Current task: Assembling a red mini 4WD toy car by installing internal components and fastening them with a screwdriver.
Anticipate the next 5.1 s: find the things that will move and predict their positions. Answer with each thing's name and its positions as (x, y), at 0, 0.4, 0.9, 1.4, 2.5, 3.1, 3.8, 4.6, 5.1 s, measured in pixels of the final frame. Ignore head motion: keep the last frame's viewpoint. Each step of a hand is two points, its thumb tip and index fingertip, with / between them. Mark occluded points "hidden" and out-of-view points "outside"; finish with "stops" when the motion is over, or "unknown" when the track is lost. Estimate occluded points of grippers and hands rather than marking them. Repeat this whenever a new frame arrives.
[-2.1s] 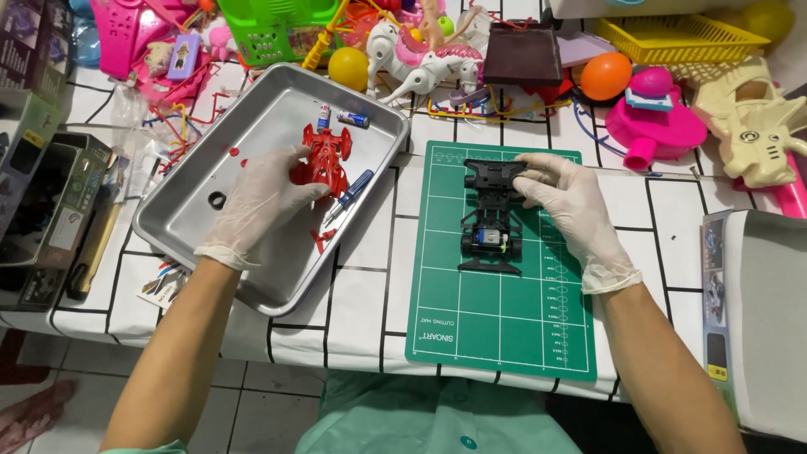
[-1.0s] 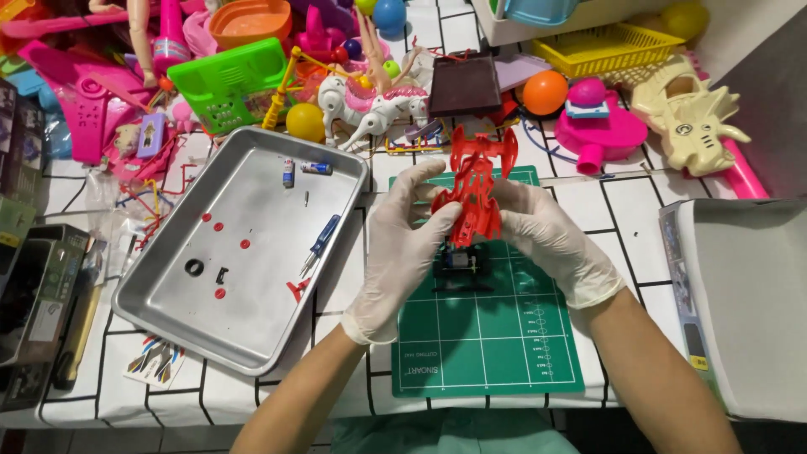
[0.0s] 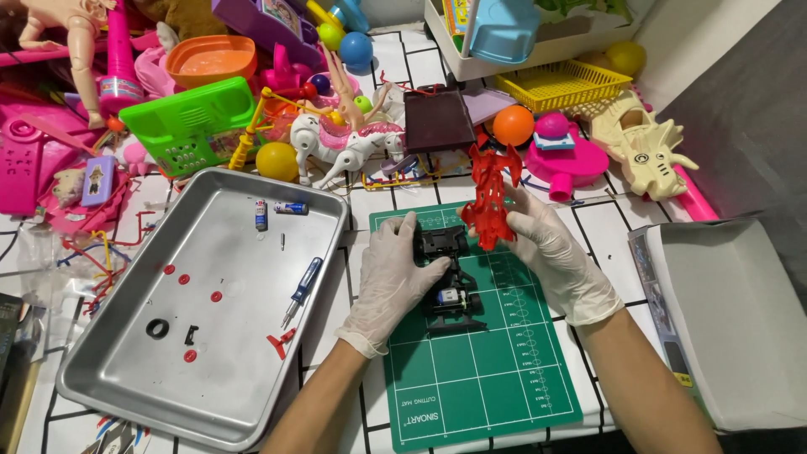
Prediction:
red toy car body shell: (492, 197) (477, 197) (462, 222) (447, 230) (437, 230) (433, 229) (433, 227) (431, 228) (427, 229)
black toy car chassis: (449, 280) (449, 286) (431, 269) (411, 259) (401, 250) (390, 250) (387, 248) (396, 241) (397, 242)
left hand: (447, 262)/(412, 214) (443, 260)/(418, 230) (436, 241)/(415, 222) (429, 221)/(426, 223) (388, 211)/(415, 203) (381, 205)/(409, 187) (381, 204)/(406, 182) (383, 214)/(404, 186) (419, 216)/(400, 182)
right hand: (502, 218)/(489, 178) (472, 240)/(480, 180) (456, 257)/(464, 197) (446, 278)/(453, 212) (443, 279)/(450, 215) (440, 277)/(444, 216) (442, 271)/(442, 214) (442, 264)/(440, 215) (434, 274)/(440, 215)

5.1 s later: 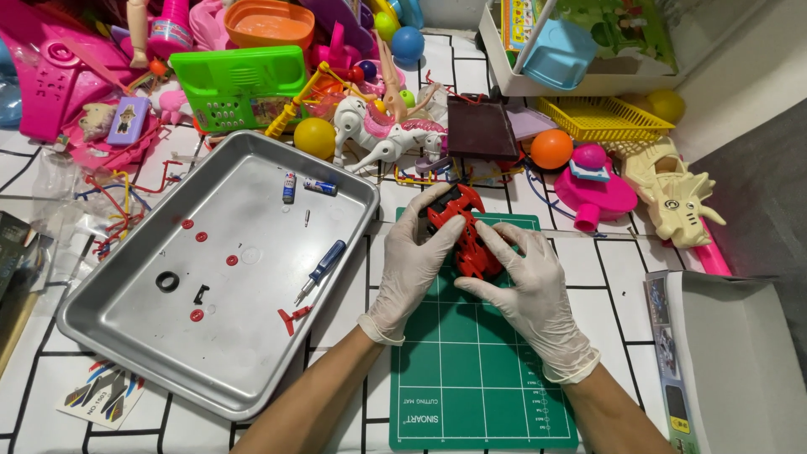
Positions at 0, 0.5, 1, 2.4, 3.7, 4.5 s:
red toy car body shell: (464, 233) (450, 229) (452, 232) (456, 227) (457, 225) (444, 220)
left hand: (462, 219)/(447, 182) (460, 216)/(436, 197) (454, 215)/(442, 209) (474, 234)/(459, 225) (480, 239)/(467, 226) (463, 232)/(456, 220)
right hand: (459, 279)/(480, 222) (464, 285)/(472, 234) (482, 258)/(476, 242) (486, 257)/(482, 235) (487, 253)/(483, 235) (479, 250)/(479, 226)

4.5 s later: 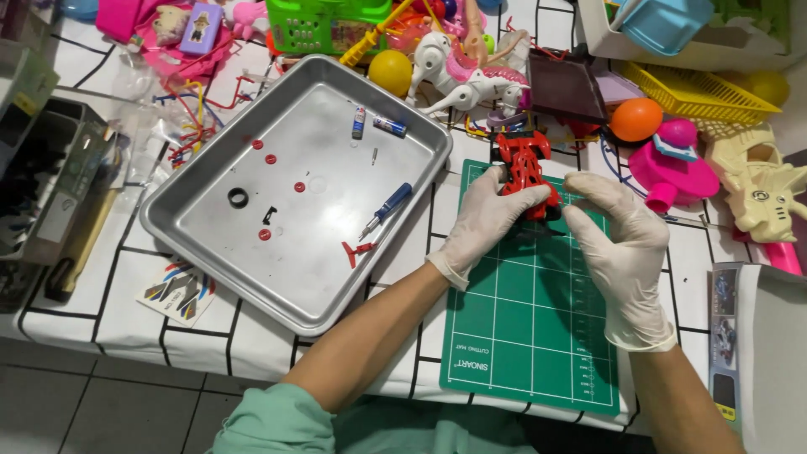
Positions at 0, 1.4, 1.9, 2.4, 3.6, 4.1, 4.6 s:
red toy car body shell: (526, 174) (519, 145) (530, 172) (528, 178) (538, 179) stops
black toy car chassis: (527, 187) (514, 149) (531, 185) (529, 188) (538, 189) stops
small black body clip: (270, 216) hidden (582, 211) (571, 216) (576, 218) (583, 214) (586, 214)
left hand: (549, 188)/(535, 177) (536, 191)/(527, 166) (560, 179)/(531, 172) (565, 187)/(533, 179) (581, 195)/(538, 175) stops
right hand: (566, 207)/(573, 182) (519, 178)/(518, 164) (573, 222)/(587, 203) (567, 218)/(572, 213) (574, 216)/(577, 220) (582, 212)/(589, 209) (582, 212)/(594, 206)

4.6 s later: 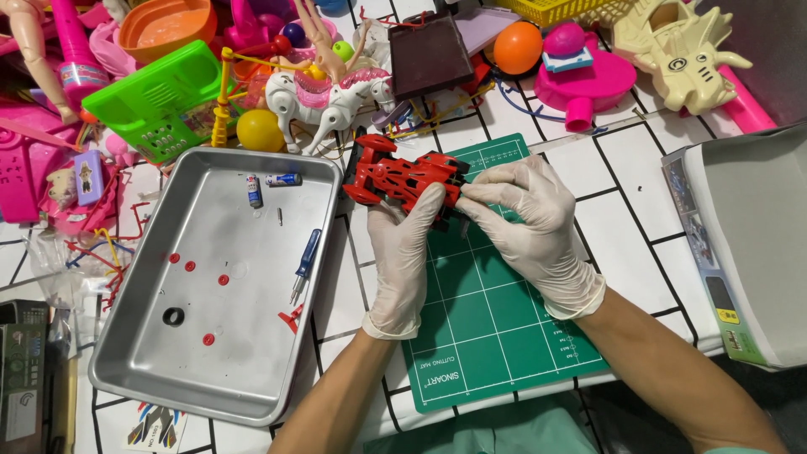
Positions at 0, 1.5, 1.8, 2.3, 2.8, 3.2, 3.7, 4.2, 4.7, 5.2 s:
red toy car body shell: (403, 178) (398, 178) (399, 177) (416, 179) (446, 187) (446, 189) (449, 189) (413, 186) (439, 172) (433, 169)
black toy car chassis: (409, 187) (404, 186) (405, 186) (424, 189) (452, 198) (451, 200) (454, 200) (420, 196) (445, 181) (439, 179)
small red rear wing: (290, 319) (290, 319) (290, 319) (290, 319) (290, 319) (290, 319) (290, 319) (290, 319) (290, 319) (349, 277)
left hand: (444, 182)/(408, 168) (433, 176)/(401, 167) (438, 176)/(406, 167) (409, 168)/(419, 170) (430, 183)/(441, 200) (448, 188)/(453, 190) (447, 185)/(455, 186) (412, 183)/(417, 202) (436, 176)/(432, 170) (425, 180)/(427, 177)
right hand: (458, 195)/(461, 187) (453, 203)/(459, 184) (454, 203)/(458, 188) (496, 165)/(493, 153) (480, 177)/(478, 155) (465, 197)/(472, 174) (470, 182)/(474, 173) (456, 194)/(449, 180) (296, 320)/(288, 312) (296, 305)/(287, 308)

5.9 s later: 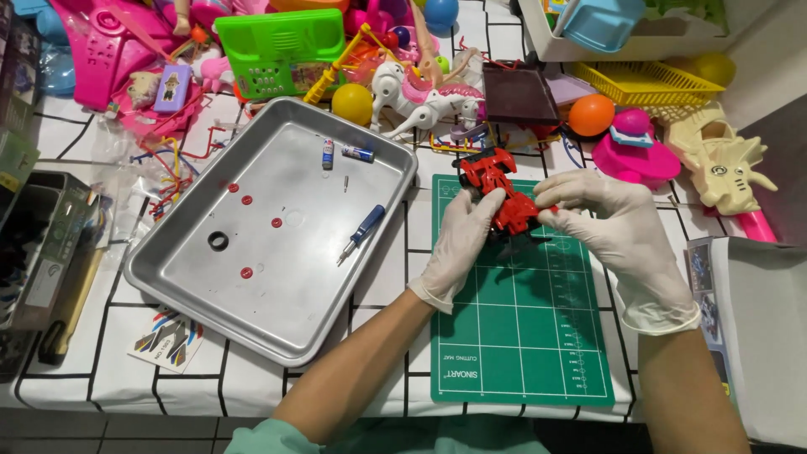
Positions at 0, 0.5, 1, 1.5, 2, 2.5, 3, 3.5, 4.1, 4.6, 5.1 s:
red toy car body shell: (499, 193) (500, 193) (499, 193) (491, 194) (489, 193) (489, 191) (494, 191) (495, 194) (513, 205) (515, 221) (513, 228)
black toy car chassis: (502, 203) (499, 205) (498, 205) (490, 206) (488, 205) (487, 202) (490, 202) (490, 205) (510, 216) (510, 231) (509, 238)
small red rear wing: (550, 211) (555, 212) (549, 213) (538, 214) (532, 216) (524, 219) (529, 225) (527, 225) (540, 244) (525, 258) (526, 266)
left hand: (501, 191)/(495, 202) (530, 193)/(511, 190) (525, 189)/(505, 184) (509, 194)/(493, 192) (514, 190)/(495, 189) (512, 192)/(492, 185) (524, 198)/(495, 186) (525, 202)/(498, 193) (538, 206)/(518, 198) (533, 222)/(501, 189) (526, 232)/(495, 201)
right hand: (540, 220)/(540, 203) (552, 219)/(552, 202) (544, 212)/(544, 202) (539, 213)/(538, 212) (537, 214)/(532, 207) (526, 226)/(522, 218) (531, 216)/(530, 210) (526, 219)/(525, 213) (562, 200)/(561, 192) (539, 234)/(536, 220) (534, 249)/(531, 227)

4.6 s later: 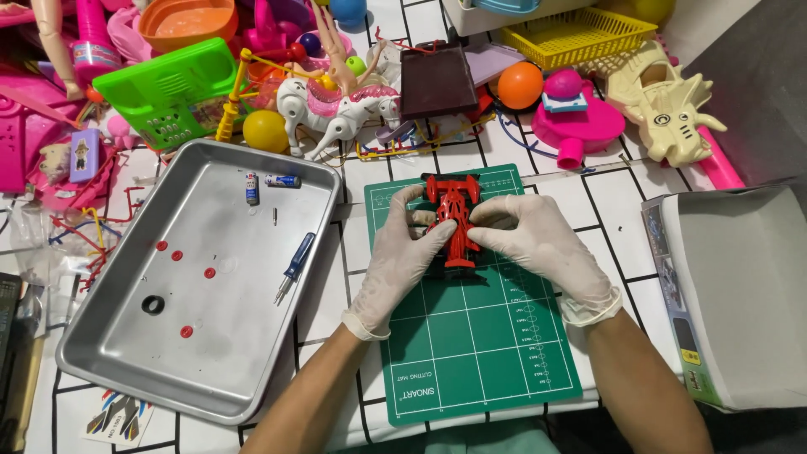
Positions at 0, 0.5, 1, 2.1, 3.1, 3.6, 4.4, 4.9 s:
small red roller ring: (209, 272) (209, 272) (209, 272) hidden (424, 273) (428, 281) (428, 293) (428, 291)
left hand: (458, 225)/(426, 193) (454, 237)/(423, 207) (436, 230)/(423, 209) (220, 274)/(220, 265) (420, 274)/(425, 258) (429, 284)/(421, 260) (408, 288)/(413, 258) (408, 289)/(413, 257)
right hand: (470, 234)/(467, 219) (467, 251)/(463, 227) (474, 222)/(474, 213) (481, 213)/(476, 202) (449, 265)/(443, 262) (430, 283)/(428, 281) stops

